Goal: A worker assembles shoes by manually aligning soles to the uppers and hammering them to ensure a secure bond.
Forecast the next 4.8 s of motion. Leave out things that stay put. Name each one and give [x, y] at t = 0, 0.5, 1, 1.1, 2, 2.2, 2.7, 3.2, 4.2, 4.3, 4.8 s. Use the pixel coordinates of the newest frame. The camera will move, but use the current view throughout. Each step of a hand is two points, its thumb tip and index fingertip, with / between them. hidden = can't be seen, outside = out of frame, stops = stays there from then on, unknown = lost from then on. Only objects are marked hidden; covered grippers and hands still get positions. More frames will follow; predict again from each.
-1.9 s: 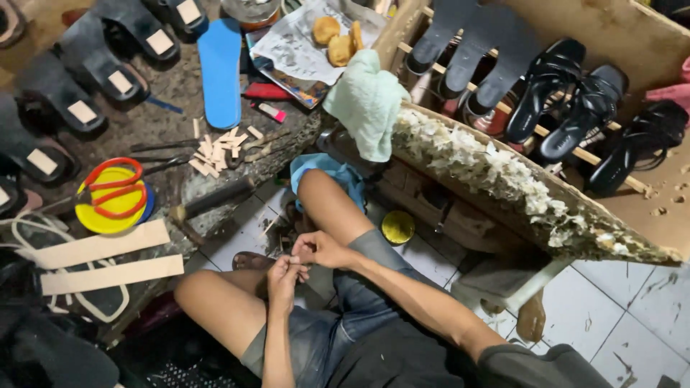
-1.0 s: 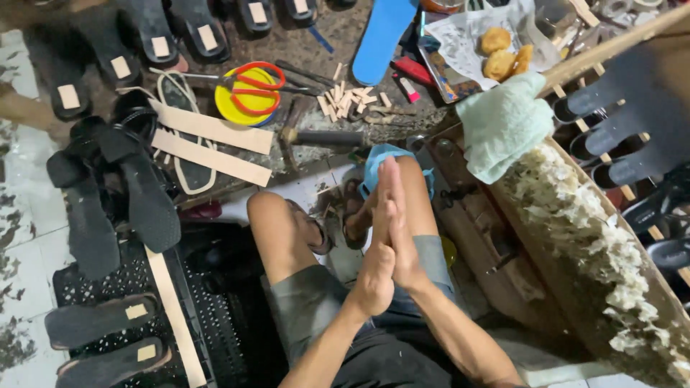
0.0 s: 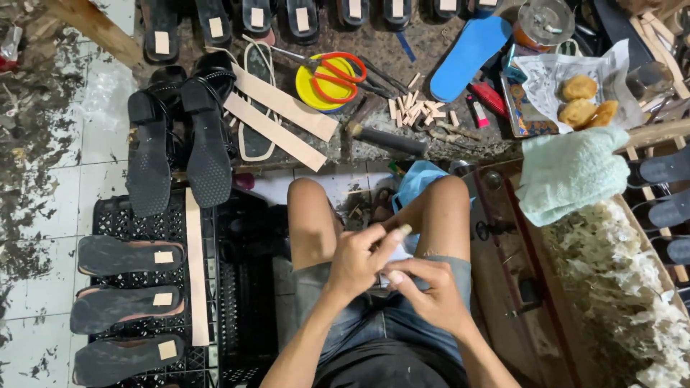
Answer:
left hand: [401, 233]/[379, 253] [423, 264]/[424, 289] [426, 275]/[417, 289] [434, 286]/[416, 322] [387, 229]/[395, 235] [384, 232]/[385, 228] [378, 242]/[388, 233] [358, 266]/[363, 228] [143, 331]/[143, 315] [141, 325]/[134, 322] [132, 299]/[110, 323]
right hand: [392, 275]/[382, 271] [392, 296]/[390, 340] [446, 230]/[419, 238] [438, 237]/[407, 242] [384, 250]/[379, 227] [377, 251]/[376, 236] [379, 249]/[381, 247] [349, 237]/[343, 213] [139, 316]/[139, 303] [129, 305]/[132, 291] [134, 274]/[129, 248]

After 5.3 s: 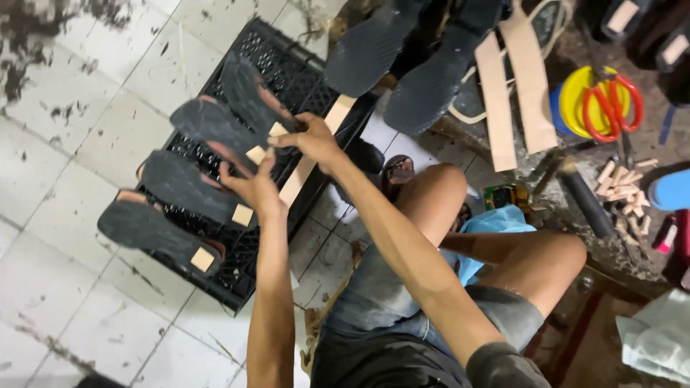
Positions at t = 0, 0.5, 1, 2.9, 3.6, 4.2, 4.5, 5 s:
black sandal with tan heel patch: [257, 97] [309, 109] [682, 157] outside hidden hidden hidden hidden
black sandal with tan heel patch: [221, 135] [240, 164] [624, 131] outside hidden hidden hidden hidden
black sandal with tan heel patch: [194, 189] [194, 189] [194, 189] [194, 189] [194, 189] [193, 195] [195, 203] [344, 170]
black sandal with tan heel patch: [160, 232] [160, 232] [160, 232] [160, 232] [160, 232] [160, 231] [162, 235] [280, 180]
left hand: [271, 155]/[220, 164] [342, 211]/[285, 205] [666, 246]/[632, 194] [413, 198]/[402, 173] [196, 248]/[165, 250] [183, 246]/[150, 268] [179, 254]/[145, 271] [321, 261]/[256, 225]
right hand: [271, 142]/[290, 120] [361, 211]/[368, 167] [650, 228]/[656, 212] [467, 206]/[462, 171] [223, 230]/[224, 205] [202, 238]/[214, 207] [187, 248]/[204, 230] [348, 250]/[357, 226]

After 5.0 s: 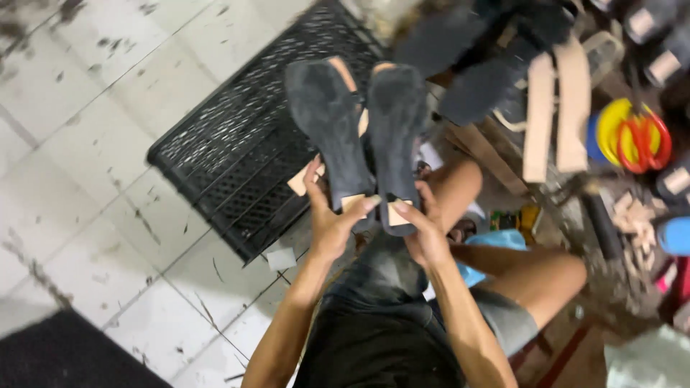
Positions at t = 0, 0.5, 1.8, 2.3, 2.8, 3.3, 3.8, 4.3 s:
black sandal with tan heel patch: [396, 140] [681, 203] outside stops
black sandal with tan heel patch: [334, 135] [623, 146] outside outside [687, 172] stops
left hand: [377, 201]/[318, 160] [688, 237]/[648, 151] outside outside [613, 274]/[620, 259] [668, 330]/[672, 311] outside outside
right hand: [397, 203]/[407, 186] outside outside outside [666, 279]/outside outside outside outside

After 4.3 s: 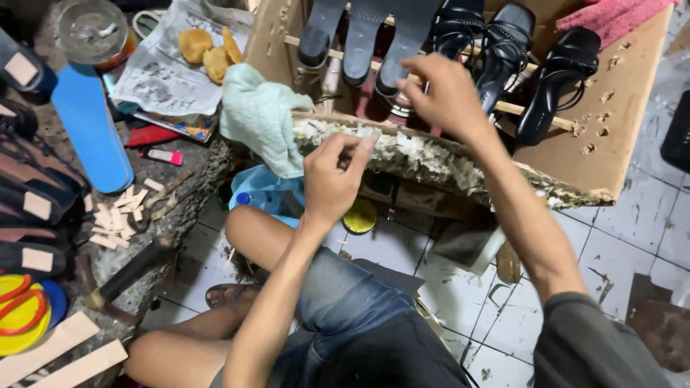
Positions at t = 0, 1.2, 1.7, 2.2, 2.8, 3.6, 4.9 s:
black strappy sandal with pink underside: [451, 38] [452, 40] [452, 40] [462, 30] [436, 44] [435, 24] [430, 34]
dark grey rubber outsole: [403, 45] [411, 18] [417, 15] outside outside outside outside
left hand: [371, 142]/[364, 150] [403, 89]/[398, 64] [388, 53]/[411, 34] [394, 37]/[408, 27] [367, 69]/[367, 30] [416, 81]/[418, 60] [391, 86]/[396, 90]
right hand: [398, 82]/[399, 70] [417, 79]/[445, 56] [419, 75]/[448, 51] [423, 69]/[451, 46] [427, 48]/[453, 40] [464, 4]/outside [445, 21]/outside

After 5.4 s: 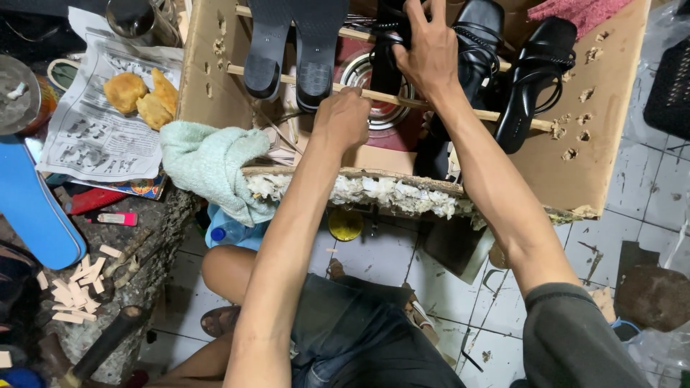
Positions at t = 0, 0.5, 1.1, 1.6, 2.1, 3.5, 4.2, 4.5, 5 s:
black strappy sandal with pink underside: [390, 38] [404, 49] [387, 87] [386, 87] [385, 89] outside outside outside outside
hammer with black handle: [103, 346] [103, 346] [103, 346] [103, 346] [103, 346] [97, 357] [226, 337] [230, 340] [235, 337]
left hand: [351, 119]/[356, 122] [328, 55]/[331, 29] [381, 96]/[382, 80] [370, 93]/[378, 80] [372, 96]/[376, 83] outside outside outside outside
right hand: [400, 42]/[409, 5] [408, 16]/[438, 36] [381, 63]/[388, 71] [377, 67]/[385, 58] [376, 68]/[383, 59] outside outside outside outside

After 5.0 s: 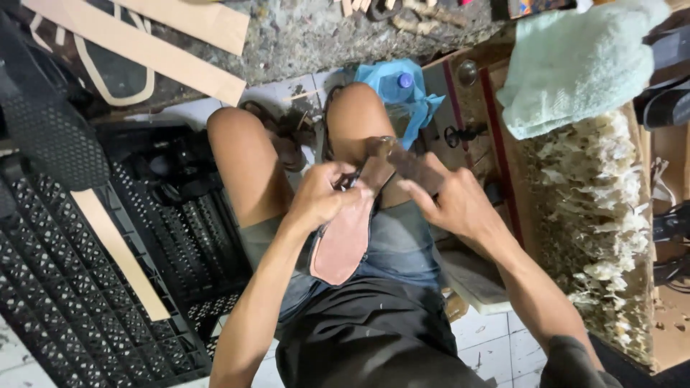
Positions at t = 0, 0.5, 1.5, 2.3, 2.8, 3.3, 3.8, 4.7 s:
black strappy sandal with pink underside: [351, 221] [364, 208] [374, 208] [321, 193] [323, 191] [321, 189] [324, 191] [318, 184]
hammer with black handle: [420, 175] [447, 158] [457, 188] [443, 182] [439, 205] [424, 219] [392, 239] [295, 61]
left hand: [361, 191]/[360, 174] [367, 199]/[361, 185] [371, 200]/[358, 188] [310, 199]/[295, 191] [312, 196]/[301, 193] [313, 194]/[298, 192] [326, 191]/[302, 183] [282, 191]/[262, 178]
right hand: [409, 183]/[426, 182] [414, 169]/[422, 179] [436, 202]/[431, 228] [445, 193]/[439, 222] [442, 215]/[429, 227] [425, 231]/[413, 251] [383, 251]/[386, 243] outside

